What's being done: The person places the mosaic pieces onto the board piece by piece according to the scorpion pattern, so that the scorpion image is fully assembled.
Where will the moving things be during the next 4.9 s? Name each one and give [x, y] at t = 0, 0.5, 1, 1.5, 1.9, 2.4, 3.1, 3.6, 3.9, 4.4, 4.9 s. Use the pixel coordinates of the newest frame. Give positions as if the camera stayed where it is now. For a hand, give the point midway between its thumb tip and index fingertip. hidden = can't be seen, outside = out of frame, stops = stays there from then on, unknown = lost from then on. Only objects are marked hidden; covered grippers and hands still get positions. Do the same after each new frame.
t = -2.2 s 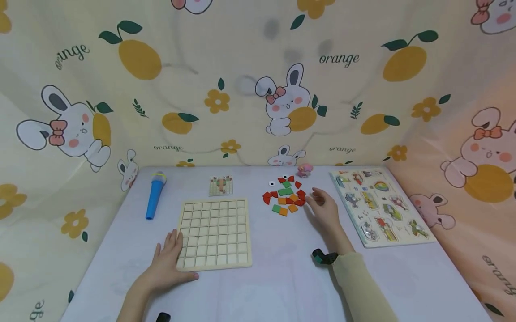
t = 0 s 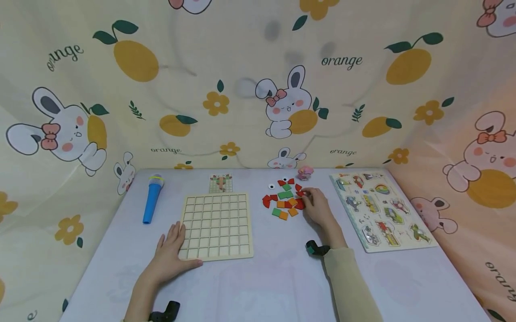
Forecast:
red quarter-circle mosaic piece: [301, 193] [266, 200] [244, 204] stops
right hand: [306, 193] [270, 200] [249, 203] [248, 202] [246, 203] [246, 204] [278, 187] [305, 187] stops

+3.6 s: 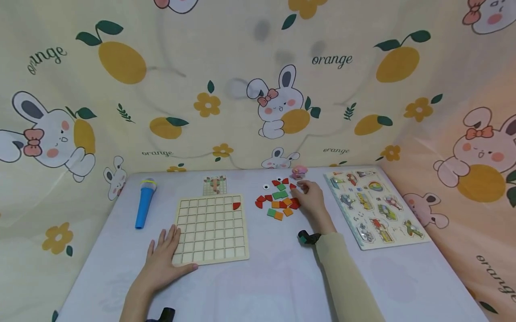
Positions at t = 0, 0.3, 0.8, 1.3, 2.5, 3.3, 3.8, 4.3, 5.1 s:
red quarter-circle mosaic piece: [293, 187] [292, 187] [291, 188] [291, 189] [247, 194] [229, 200] stops
right hand: [299, 187] [297, 189] [297, 187] [297, 189] [253, 194] [234, 199] [234, 199] [235, 197] [272, 190]

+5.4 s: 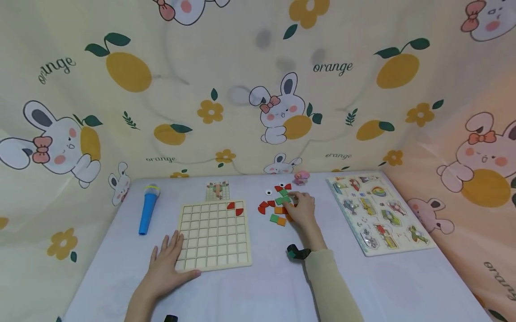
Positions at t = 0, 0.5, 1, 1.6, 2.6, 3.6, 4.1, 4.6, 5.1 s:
green square mosaic piece: [287, 199] [286, 200] [286, 201] [285, 199] [279, 194] [232, 211] stops
right hand: [291, 198] [289, 198] [290, 200] [291, 200] [285, 196] [238, 210] [237, 210] [238, 209] [262, 197]

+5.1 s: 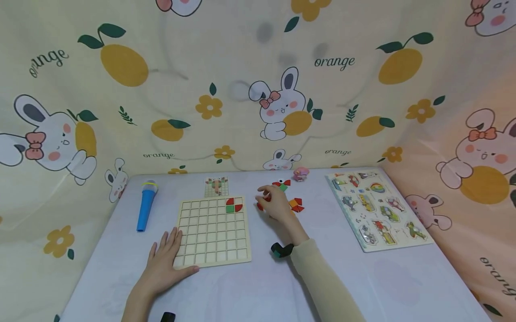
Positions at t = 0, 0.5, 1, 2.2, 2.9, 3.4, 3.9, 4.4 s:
white eye mosaic piece: [268, 188] [267, 188] [268, 189] [253, 190] [221, 201] stops
right hand: [261, 194] [273, 189] [271, 189] [258, 190] [227, 202] [225, 201] [227, 199] [250, 193]

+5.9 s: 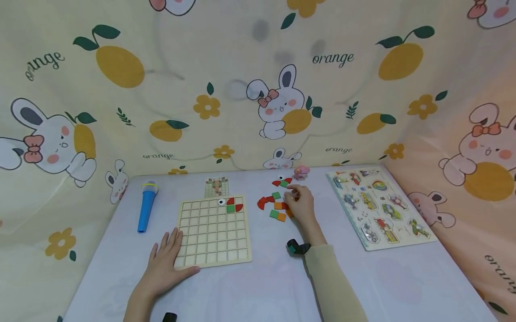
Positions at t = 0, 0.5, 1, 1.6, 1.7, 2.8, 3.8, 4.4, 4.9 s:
red quarter-circle mosaic piece: [285, 206] [284, 204] [286, 204] [284, 201] [284, 200] [232, 210] [221, 206] stops
right hand: [291, 190] [288, 199] [287, 206] [286, 201] [286, 200] [234, 212] [223, 207] stops

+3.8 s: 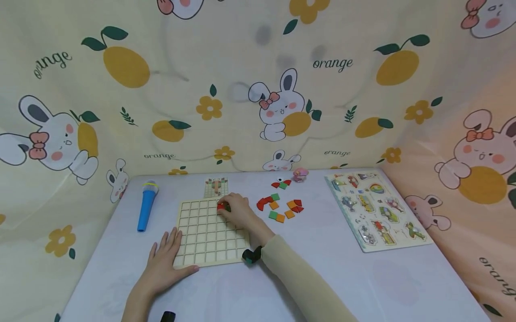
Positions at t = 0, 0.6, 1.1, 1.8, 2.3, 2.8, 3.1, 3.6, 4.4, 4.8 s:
right hand: [223, 207] [222, 208] [222, 209] [222, 208] [223, 209] [226, 202] [236, 199] [269, 194] [297, 187] [285, 181]

